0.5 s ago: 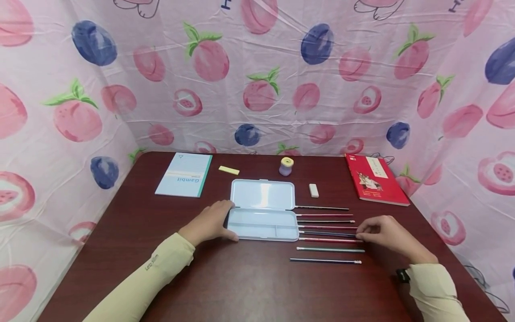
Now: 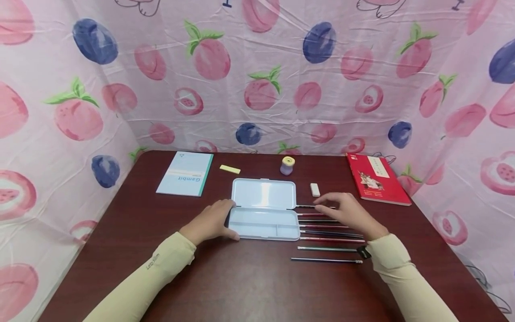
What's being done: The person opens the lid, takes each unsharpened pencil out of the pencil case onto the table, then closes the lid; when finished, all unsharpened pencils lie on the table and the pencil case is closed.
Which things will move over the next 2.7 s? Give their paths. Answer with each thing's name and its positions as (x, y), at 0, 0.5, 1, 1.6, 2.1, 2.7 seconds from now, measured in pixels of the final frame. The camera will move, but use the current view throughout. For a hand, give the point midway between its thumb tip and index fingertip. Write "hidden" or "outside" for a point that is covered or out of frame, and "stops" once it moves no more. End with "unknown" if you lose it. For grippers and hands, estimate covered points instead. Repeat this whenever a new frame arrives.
left hand: (243, 221) (243, 221) (243, 221) (243, 222) (239, 211) unknown
right hand: (322, 207) (297, 183) (290, 181) (294, 193) (293, 213) unknown

